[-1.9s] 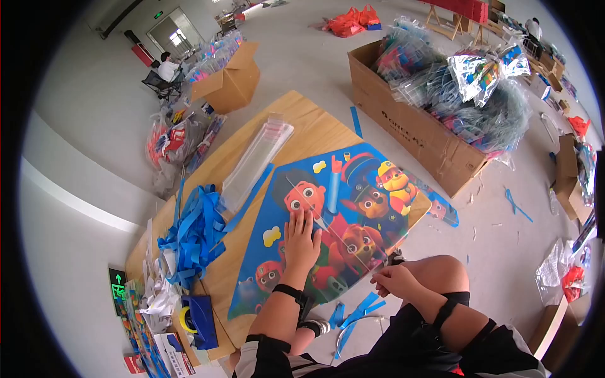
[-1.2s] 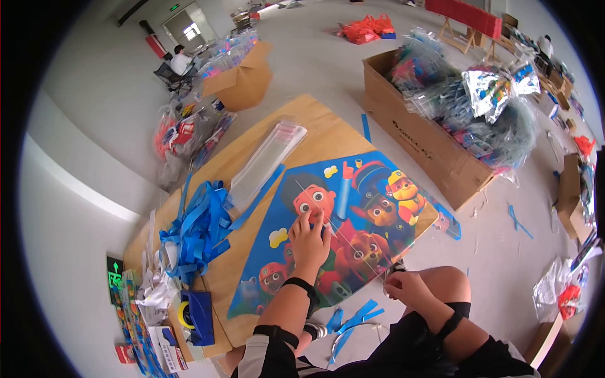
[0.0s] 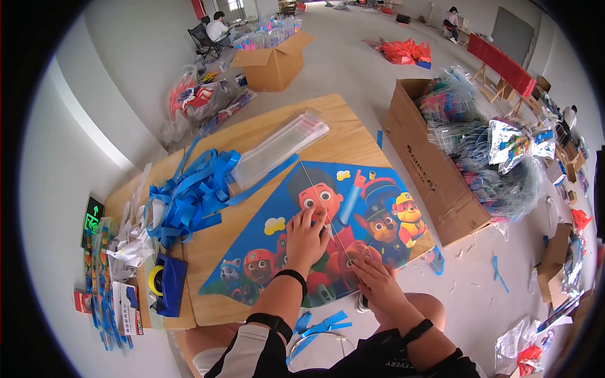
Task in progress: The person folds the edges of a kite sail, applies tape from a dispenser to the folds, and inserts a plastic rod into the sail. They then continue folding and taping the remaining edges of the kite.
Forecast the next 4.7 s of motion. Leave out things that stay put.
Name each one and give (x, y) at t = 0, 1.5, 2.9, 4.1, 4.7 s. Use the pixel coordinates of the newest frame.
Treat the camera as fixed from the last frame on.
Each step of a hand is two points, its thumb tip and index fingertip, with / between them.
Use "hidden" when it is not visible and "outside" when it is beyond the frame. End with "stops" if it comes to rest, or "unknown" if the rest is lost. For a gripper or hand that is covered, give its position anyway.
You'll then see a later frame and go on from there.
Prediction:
left hand: (326, 230)/(325, 212) (327, 230)/(322, 212) (326, 230)/(321, 210) (204, 278)/(204, 268) (153, 303)/(151, 298)
right hand: (361, 287)/(354, 268) (360, 286)/(353, 267) (367, 280)/(361, 268) (375, 273)/(364, 261) (398, 321)/(391, 314)

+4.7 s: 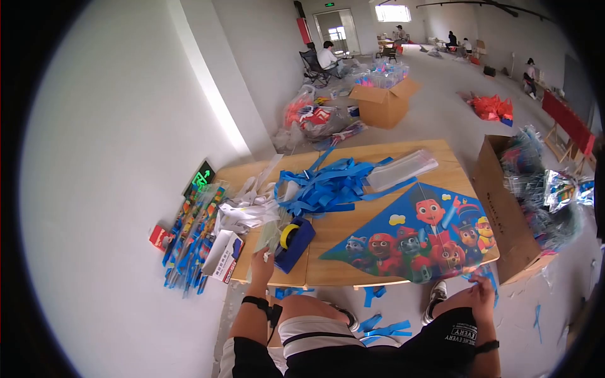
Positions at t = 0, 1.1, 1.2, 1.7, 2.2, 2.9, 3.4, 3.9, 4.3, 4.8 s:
strip of clear tape: hidden hidden hidden hidden hidden hidden (303, 221) (492, 260) (475, 253) (420, 270)
left hand: (272, 253)/(269, 250) (233, 274)/(248, 290) (227, 286)/(243, 301) (182, 339)/(204, 340) (181, 361)/(200, 359) (194, 357)/(213, 358) (255, 330)/(273, 336) (379, 316)/(389, 299) (376, 288)/(383, 278) (419, 268)/(415, 258)
right hand: (476, 286)/(473, 279) (403, 291)/(394, 279) (358, 297)/(348, 287) (273, 274)/(274, 280) (268, 262)/(267, 270) (273, 269)/(276, 276) (364, 175)/(359, 171) (511, 234)/(513, 228) (497, 235)/(497, 230) (420, 277)/(425, 267)

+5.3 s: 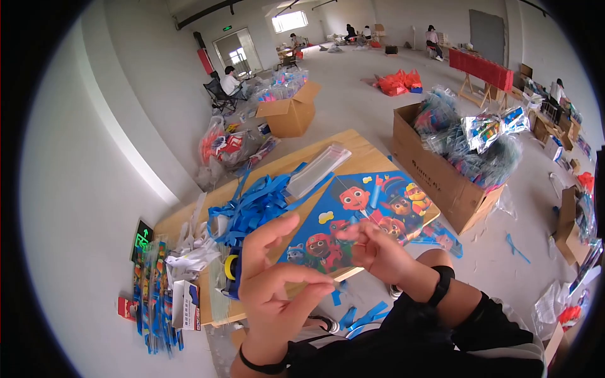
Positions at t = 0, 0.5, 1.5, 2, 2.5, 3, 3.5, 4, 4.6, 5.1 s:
strip of clear tape: (337, 260) (297, 278) (316, 244) (338, 219) (363, 200) (370, 209) stops
left hand: (333, 284)/(324, 273) (255, 248)/(254, 239) (252, 202)/(251, 194) (292, 164)/(293, 156) (322, 144)/(319, 143) (327, 169)/(327, 172) (332, 174)/(332, 175) stops
right hand: (375, 222)/(347, 226) (355, 317)/(344, 307) (386, 287)/(381, 277) (392, 285)/(388, 278) (411, 269)/(408, 264) (410, 254)/(407, 253) (405, 250)/(402, 249) (403, 251)/(401, 252) (402, 250)/(400, 250) (403, 248)/(404, 247)

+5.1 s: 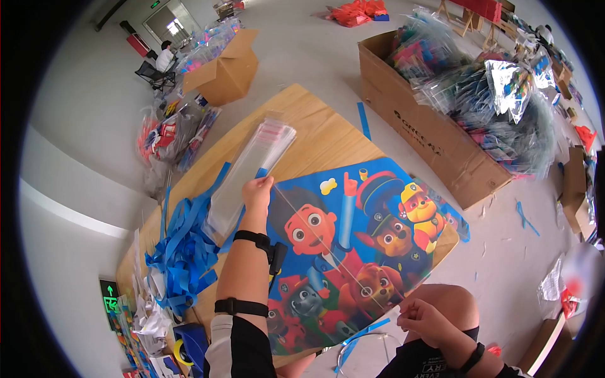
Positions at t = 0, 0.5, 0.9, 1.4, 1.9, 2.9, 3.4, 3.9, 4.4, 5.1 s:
strip of clear tape: (336, 253) (338, 254) (339, 255) (339, 255) (342, 259) (342, 274) stops
left hand: (271, 177)/(269, 178) (270, 180)/(265, 181) (270, 179)/(267, 181) (266, 180)/(252, 177) (255, 177)/(248, 171) (359, 315)/(366, 305) (364, 319)/(371, 309) stops

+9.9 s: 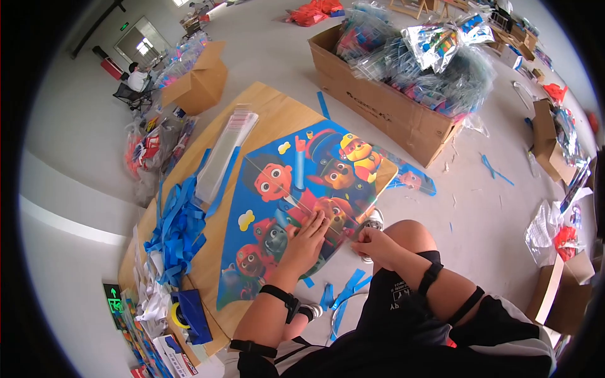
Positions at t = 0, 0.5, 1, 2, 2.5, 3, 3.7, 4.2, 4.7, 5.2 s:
blue cartoon-printed kite sail: (288, 208) (288, 208) (288, 208) (296, 208) (299, 211) (293, 216) (292, 216) (293, 205) (296, 197) (295, 197)
thin plastic kite rod: (293, 200) (293, 200) (293, 200) (293, 200) (297, 203) stops
left hand: (321, 240)/(328, 220) (326, 248)/(339, 234) (340, 235)/(334, 233) (342, 234)/(336, 234) (338, 232)/(328, 229) (346, 242)/(334, 221) (322, 207)/(299, 195) (299, 179)/(275, 174) (281, 161)/(257, 160) (270, 160)/(251, 154)
right hand: (351, 245)/(359, 242) (350, 247)/(359, 244) (347, 243)/(359, 238) (363, 232)/(364, 217) (359, 235)/(357, 235) (359, 237)/(351, 237) (360, 237)/(351, 241) (360, 241)/(354, 246) stops

